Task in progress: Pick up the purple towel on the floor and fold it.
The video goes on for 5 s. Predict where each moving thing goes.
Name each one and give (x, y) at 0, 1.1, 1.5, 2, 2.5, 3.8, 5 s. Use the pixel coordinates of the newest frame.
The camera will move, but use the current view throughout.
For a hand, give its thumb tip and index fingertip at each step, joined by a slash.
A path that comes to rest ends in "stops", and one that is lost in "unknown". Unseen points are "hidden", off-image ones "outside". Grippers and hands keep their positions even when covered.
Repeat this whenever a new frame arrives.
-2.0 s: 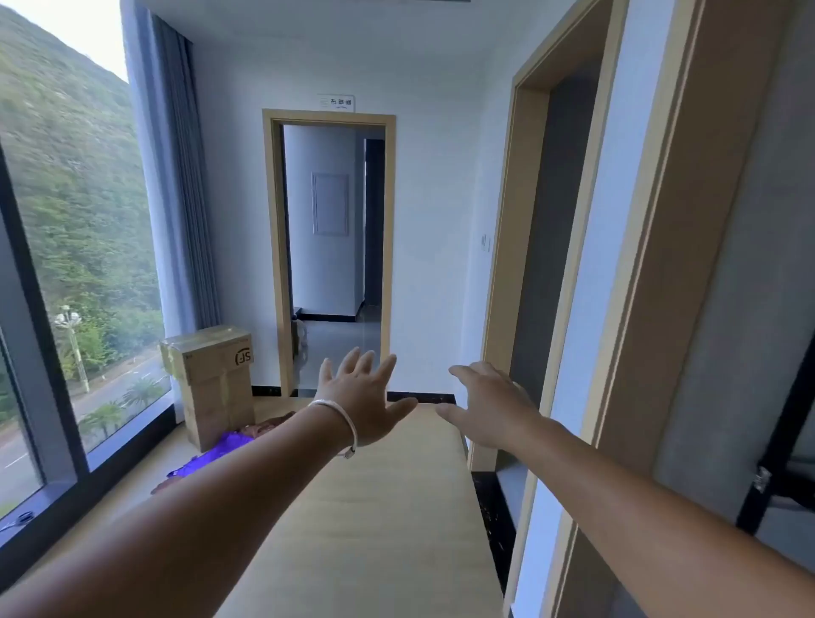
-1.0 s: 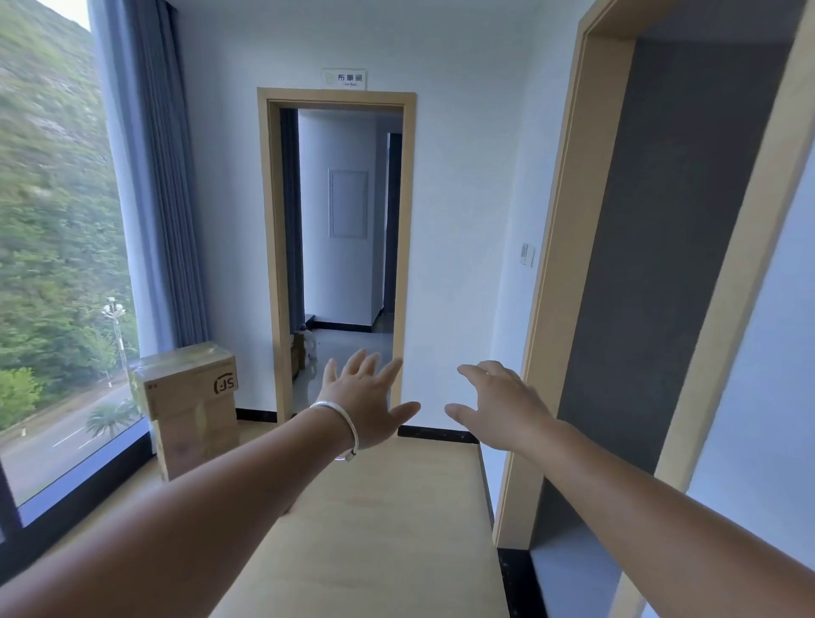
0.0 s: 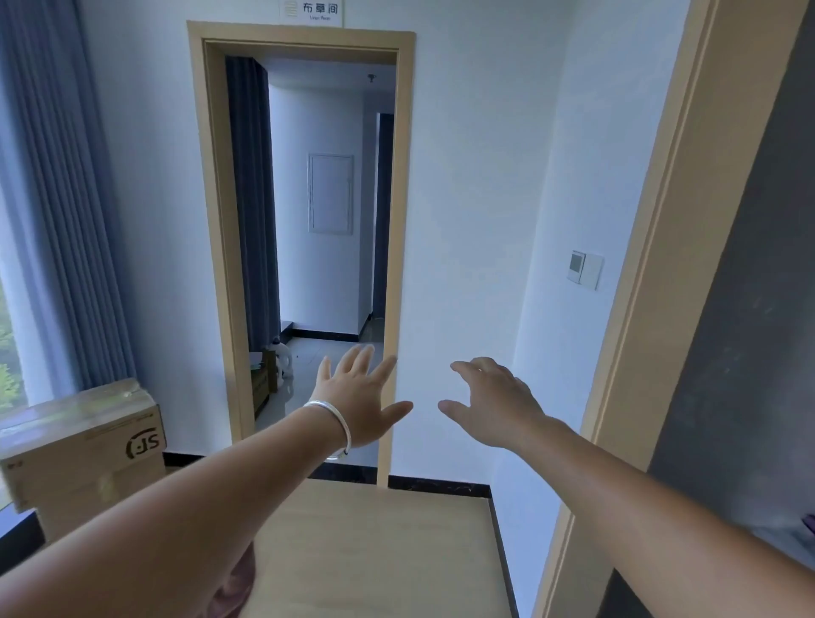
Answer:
purple towel: (99, 612) (99, 612) (99, 612) (99, 612) (99, 612) (99, 612) outside
left hand: (410, 398)/(395, 348) (401, 296)/(388, 279) (347, 293)/(333, 279) (250, 320)/(224, 309) (204, 397)/(171, 401) outside outside
right hand: (441, 396)/(455, 360) (413, 293)/(416, 279) (359, 291)/(359, 278) (270, 311)/(259, 299) (223, 368)/(203, 364) (117, 608)/(98, 611) outside

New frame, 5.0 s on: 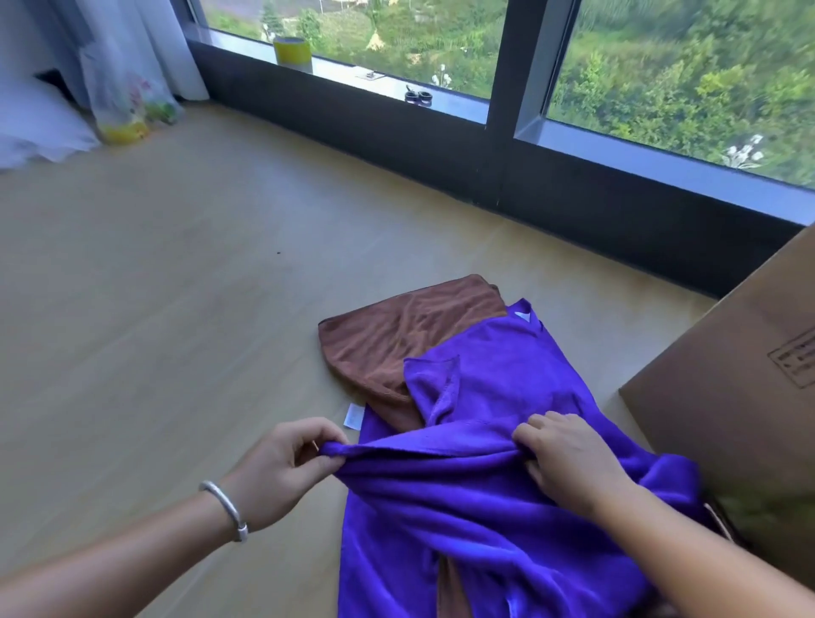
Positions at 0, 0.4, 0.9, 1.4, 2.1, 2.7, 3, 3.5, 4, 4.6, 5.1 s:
purple towel: (497, 497) (491, 499) (486, 498) (312, 393) hidden hidden hidden outside outside outside outside
left hand: (340, 458)/(345, 459) (313, 437)/(317, 439) (307, 451)/(311, 453) (80, 367)/(90, 365) unknown
right hand: (524, 454)/(518, 444) (550, 447)/(541, 441) (560, 450)/(535, 433) (464, 251)/(478, 251) unknown

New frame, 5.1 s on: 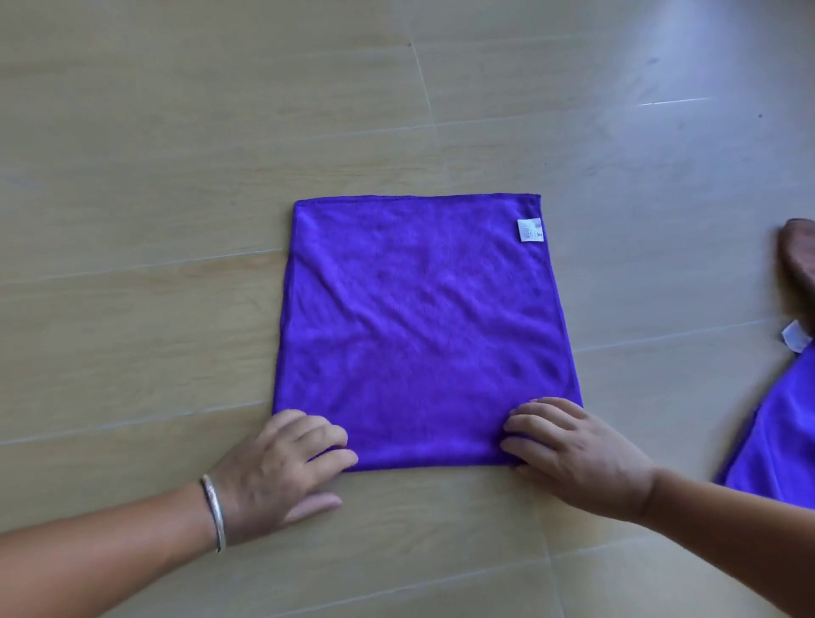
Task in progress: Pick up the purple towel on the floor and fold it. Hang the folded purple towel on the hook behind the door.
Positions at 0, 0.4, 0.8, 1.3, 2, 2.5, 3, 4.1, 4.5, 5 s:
purple towel: (423, 334) (426, 292) hidden hidden hidden hidden hidden hidden hidden hidden
left hand: (339, 494)/(347, 455) (241, 411)/(260, 394) unknown
right hand: (512, 458)/(503, 439) (570, 380)/(570, 377) unknown

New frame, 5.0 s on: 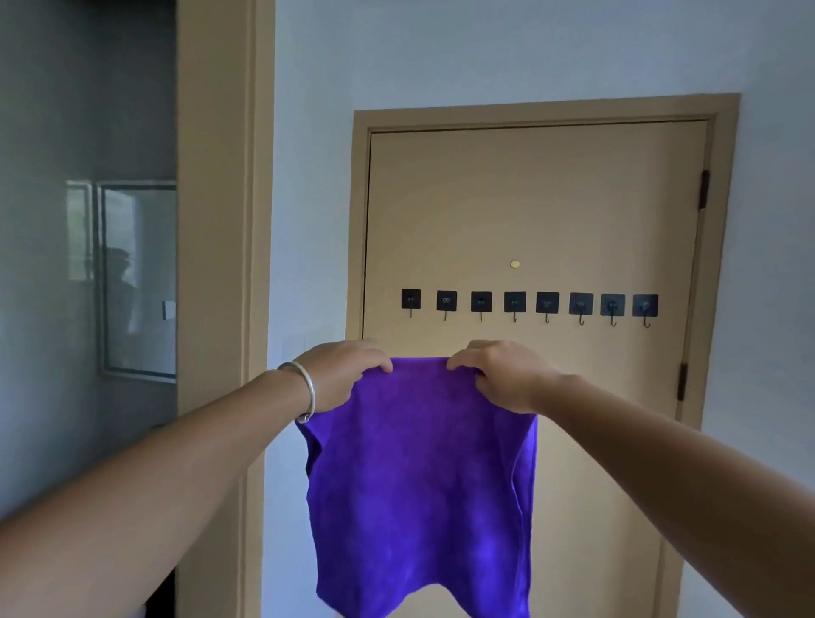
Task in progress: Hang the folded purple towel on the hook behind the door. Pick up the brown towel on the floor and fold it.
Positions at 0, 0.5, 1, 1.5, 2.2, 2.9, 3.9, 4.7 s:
purple towel: (423, 482) (391, 383) (390, 340) (399, 337) (403, 349) (405, 367) hidden hidden
left hand: (347, 369)/(390, 368) (358, 330)/(384, 325) (374, 309)/(391, 305) (383, 313)/(397, 306) (397, 338)/(400, 342) (438, 318)/(437, 299) (794, 477)/outside unknown
right hand: (483, 370)/(446, 363) (438, 330)/(417, 327) (432, 306)/(415, 303) (429, 314)/(421, 307) (421, 338)/(415, 332) (453, 328)/(456, 311) outside unknown

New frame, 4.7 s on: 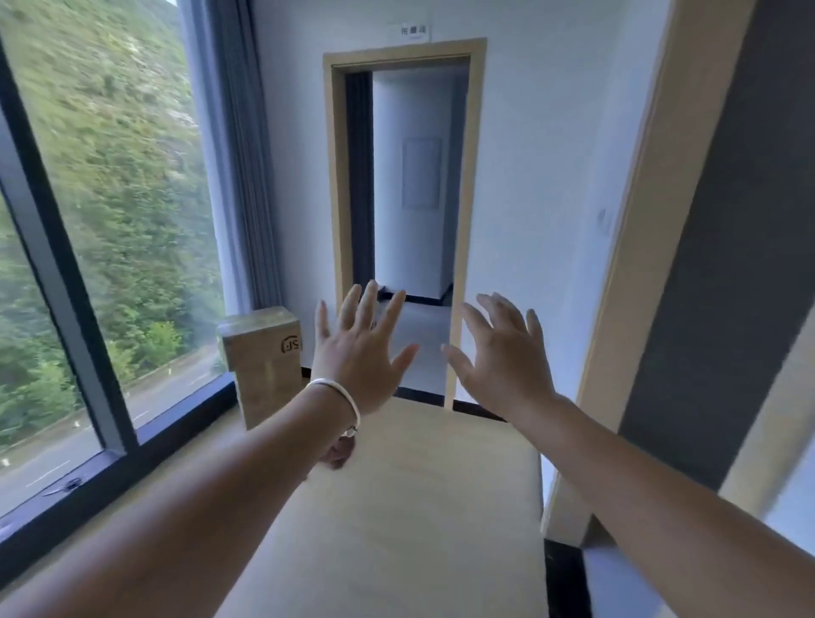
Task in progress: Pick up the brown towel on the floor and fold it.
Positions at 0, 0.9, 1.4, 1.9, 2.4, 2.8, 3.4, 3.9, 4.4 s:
left hand: (414, 341)/(398, 284) (440, 285)/(434, 257) (467, 268)/(462, 246) (481, 253)/(477, 236) (438, 245)/(431, 231) (383, 247)/(375, 235) (317, 275)/(303, 265) (321, 345)/(305, 345) (315, 408)/(301, 414)
right hand: (446, 341)/(459, 298) (459, 293)/(470, 275) (481, 274)/(490, 260) (498, 257)/(504, 246) (451, 250)/(453, 241) (396, 250)/(396, 243) (329, 275)/(320, 270) (330, 335)/(320, 335) (320, 395)/(310, 397)

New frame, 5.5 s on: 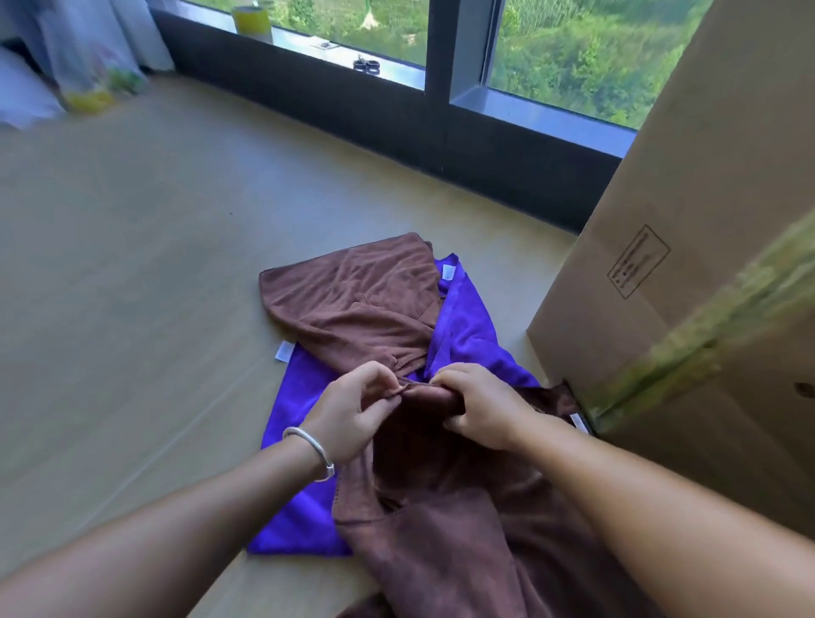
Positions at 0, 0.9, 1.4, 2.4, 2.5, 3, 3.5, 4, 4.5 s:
brown towel: (446, 491) (395, 443) hidden hidden hidden hidden hidden hidden outside
left hand: (396, 400)/(394, 396) (121, 321)/(131, 304) unknown
right hand: (445, 422)/(429, 392) (478, 321)/(490, 290) unknown

